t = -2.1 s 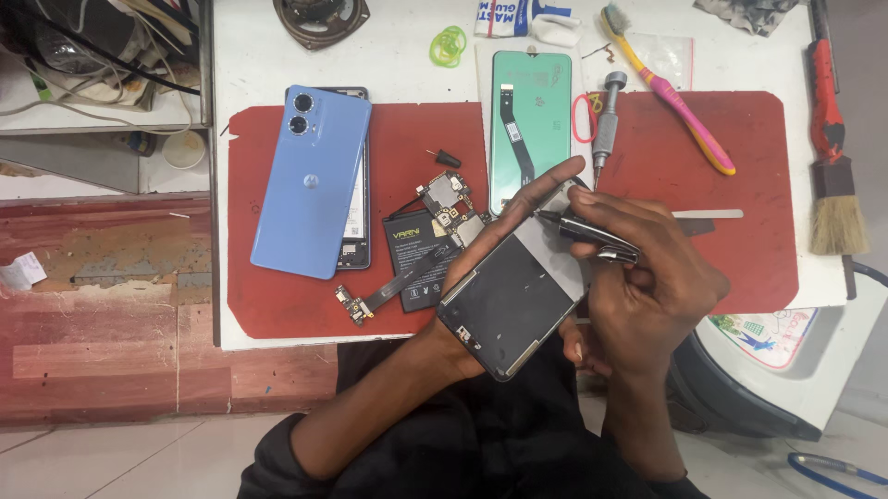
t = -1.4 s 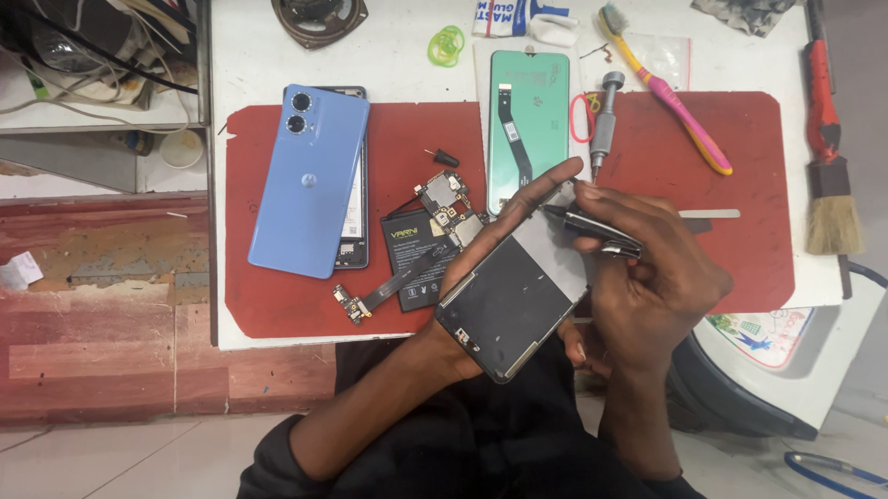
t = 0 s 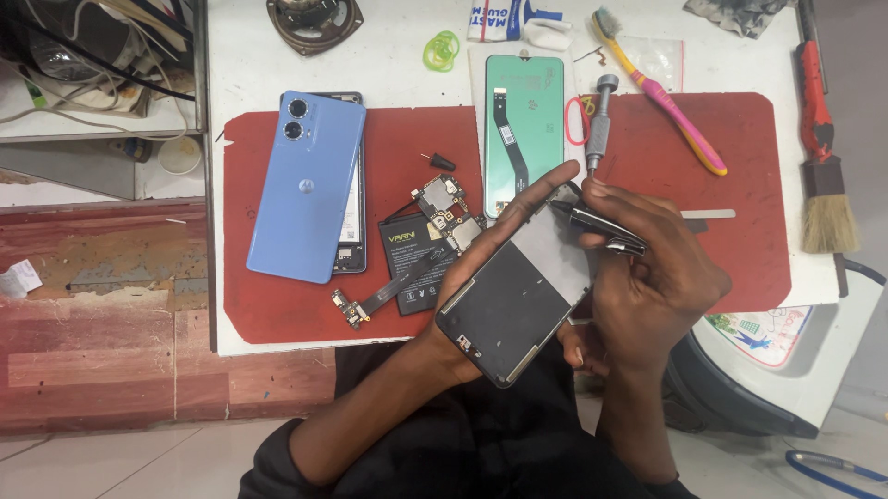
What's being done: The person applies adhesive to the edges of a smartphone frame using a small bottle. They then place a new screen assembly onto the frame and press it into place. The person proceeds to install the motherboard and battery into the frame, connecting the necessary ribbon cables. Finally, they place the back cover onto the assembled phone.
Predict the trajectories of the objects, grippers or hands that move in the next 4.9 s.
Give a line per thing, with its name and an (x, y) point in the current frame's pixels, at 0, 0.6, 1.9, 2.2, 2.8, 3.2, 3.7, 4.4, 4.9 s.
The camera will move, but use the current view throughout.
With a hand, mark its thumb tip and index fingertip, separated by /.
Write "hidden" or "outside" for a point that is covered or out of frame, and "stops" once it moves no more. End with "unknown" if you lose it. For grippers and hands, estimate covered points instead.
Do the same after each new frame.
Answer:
small dark adhesive tube: (602, 229) (610, 222) (611, 217) (611, 218) (609, 224) (608, 227) (616, 222) stops
right hand: (598, 221)/(599, 194) (604, 216)/(608, 189) (613, 220)/(614, 182) (611, 221)/(614, 182) (606, 224)/(611, 187) (611, 234)/(609, 191) (620, 227)/(622, 186) (624, 228)/(623, 190) (630, 233)/(625, 183)

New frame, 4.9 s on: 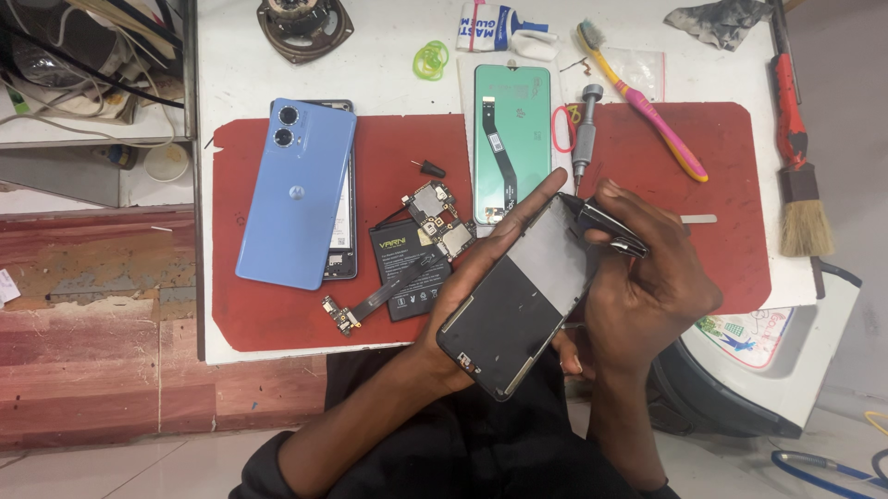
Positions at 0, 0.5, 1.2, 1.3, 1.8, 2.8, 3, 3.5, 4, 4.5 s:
black and grey smartphone frame: (520, 297) (525, 295) (529, 297) (531, 297) (532, 298) (535, 298) (535, 297) (526, 292) (490, 277) (493, 281)
small dark adhesive tube: (606, 226) (611, 227) (609, 228) (611, 227) (609, 227) (615, 231) (614, 231) (611, 238) (680, 244) (520, 244)
left hand: (506, 225)/(560, 180) (507, 233)/(561, 195) (508, 232)/(567, 187) (506, 235)/(565, 192) (512, 229)/(568, 191) (517, 238)/(565, 188) (514, 238)/(564, 189) (514, 235)/(554, 181) (434, 263)/(466, 155) (406, 229)/(495, 194)
right hand: (616, 237)/(611, 189) (621, 236)/(615, 188) (622, 228)/(615, 195) (623, 229)/(616, 196) (619, 231)/(617, 191) (622, 235)/(622, 201) (622, 235)/(618, 202) (625, 245)/(622, 210) (670, 243)/(688, 217) (503, 243)/(519, 205)

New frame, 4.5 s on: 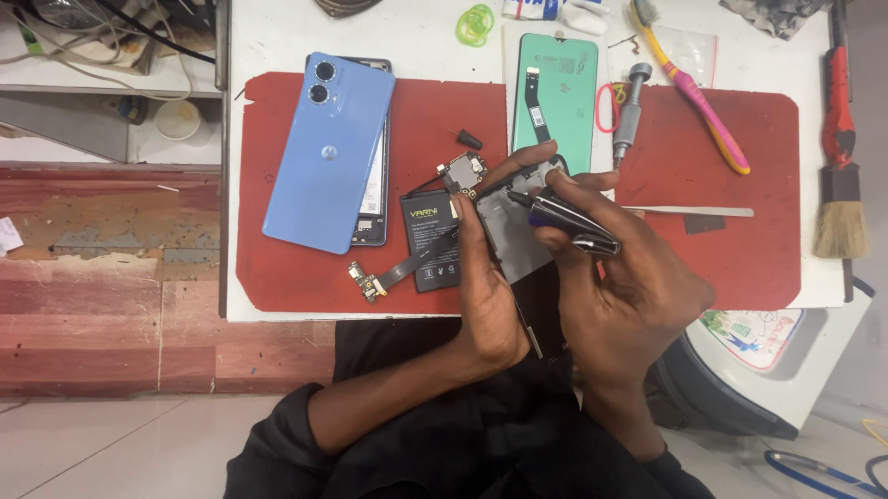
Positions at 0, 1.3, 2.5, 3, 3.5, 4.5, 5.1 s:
small dark adhesive tube: (569, 222) (565, 230) (574, 226) (582, 222) (583, 219) (594, 213) (602, 210)
right hand: (550, 220)/(572, 181) (574, 221)/(574, 186) (584, 230)/(581, 181) (587, 218)/(591, 174) (593, 218)/(593, 168) (600, 206)/(599, 163) (607, 207)/(603, 166)

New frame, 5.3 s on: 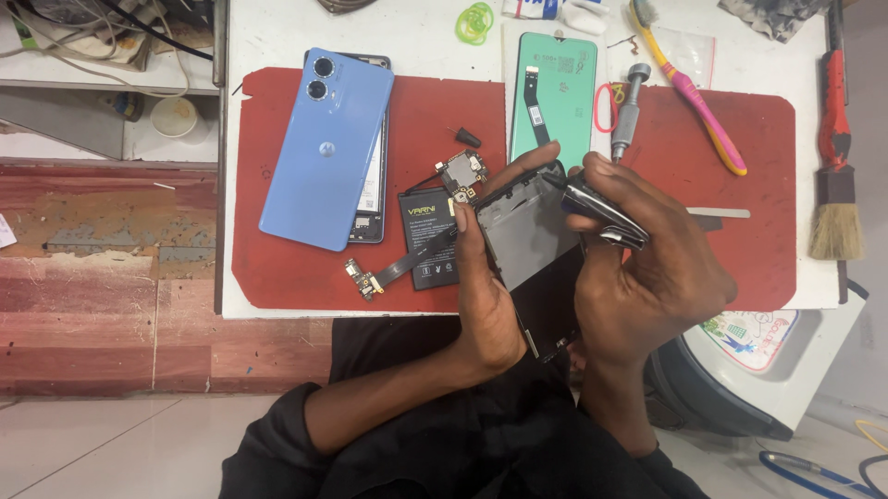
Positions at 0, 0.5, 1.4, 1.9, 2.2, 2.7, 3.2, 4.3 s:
black and grey smartphone frame: (542, 261) (545, 261) (546, 262) (545, 261) (547, 262) (545, 263) (539, 260) (685, 323)
small dark adhesive tube: (602, 209) (609, 209) (615, 207) (607, 210) (609, 212) (617, 208) (692, 255) (828, 215)
left hand: (451, 203)/(545, 165) (455, 204)/(550, 162) (456, 202)/(549, 162) (456, 201)/(550, 163) (456, 201)/(553, 164) (456, 197)/(557, 159) (465, 197)/(554, 152) (554, 215)/(659, 226)
right hand: (606, 208)/(609, 162) (606, 205)/(614, 158) (616, 208)/(617, 164) (617, 219)/(613, 166) (617, 217)/(620, 162) (623, 212)/(625, 164) (678, 247)/(710, 221) (809, 221)/(821, 189)

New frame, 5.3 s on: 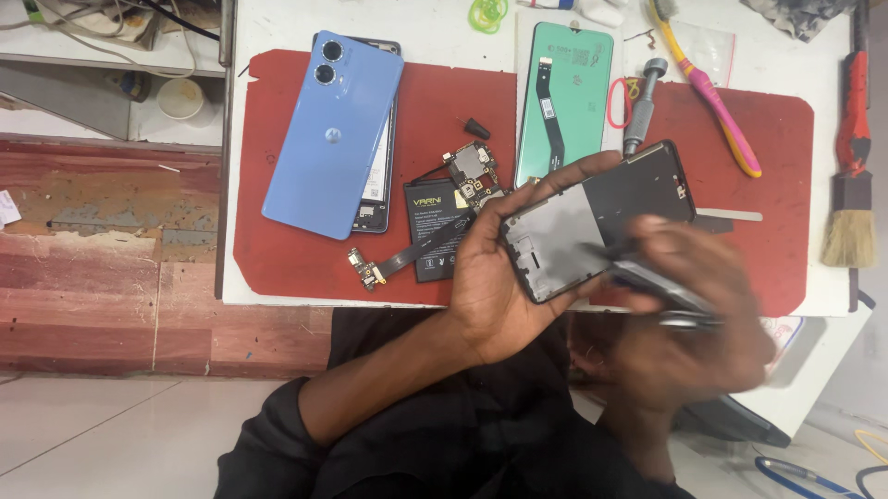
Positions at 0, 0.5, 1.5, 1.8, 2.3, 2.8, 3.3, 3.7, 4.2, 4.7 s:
small dark adhesive tube: (658, 284) (560, 264) (566, 263) (569, 263) (571, 263) (579, 255) (583, 255) (582, 258) (588, 252) (592, 254)
left hand: (524, 183)/(600, 172) (526, 191)/(600, 182) (527, 192)/(596, 193) (527, 194)/(600, 187) stops
right hand: (636, 274)/(665, 242) (569, 270)/(564, 227) (564, 258)/(568, 225) (555, 250)/(572, 228) (555, 244)/(571, 224) (584, 254)/(579, 221) (587, 252)/(583, 219) (589, 257)/(581, 223) (597, 260)/(589, 216) (596, 257)/(593, 216)

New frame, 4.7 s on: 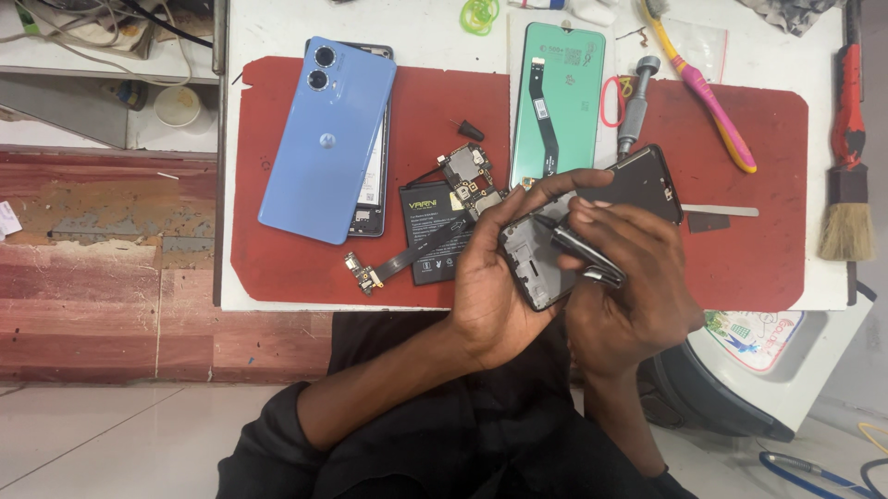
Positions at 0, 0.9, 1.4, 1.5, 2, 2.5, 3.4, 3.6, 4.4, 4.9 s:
black and grey smartphone frame: (590, 226) (589, 226) (590, 226) (590, 226) (591, 226) (590, 226) (588, 226) (589, 226) (560, 257) (552, 250)
small dark adhesive tube: (584, 252) (588, 248) (594, 244) (594, 244) (603, 240) (608, 236) (613, 231) (617, 230) (743, 197) (602, 248)
left hand: (511, 193)/(593, 184) (509, 193)/(589, 184) (507, 190)/(585, 176) (506, 192)/(584, 178) (506, 191)/(591, 175) (507, 194)/(593, 174) (506, 190)/(595, 167) (507, 190)/(597, 167) (488, 179)/(606, 170) (515, 191)/(585, 168)
right hand: (590, 256)/(584, 214) (599, 263)/(589, 211) (603, 256)/(596, 206) (603, 258)/(597, 206) (610, 256)/(600, 205) (608, 241)/(610, 193) (603, 225)/(619, 197) (607, 222)/(621, 197) (740, 207)/(739, 178) (600, 247)/(603, 212)

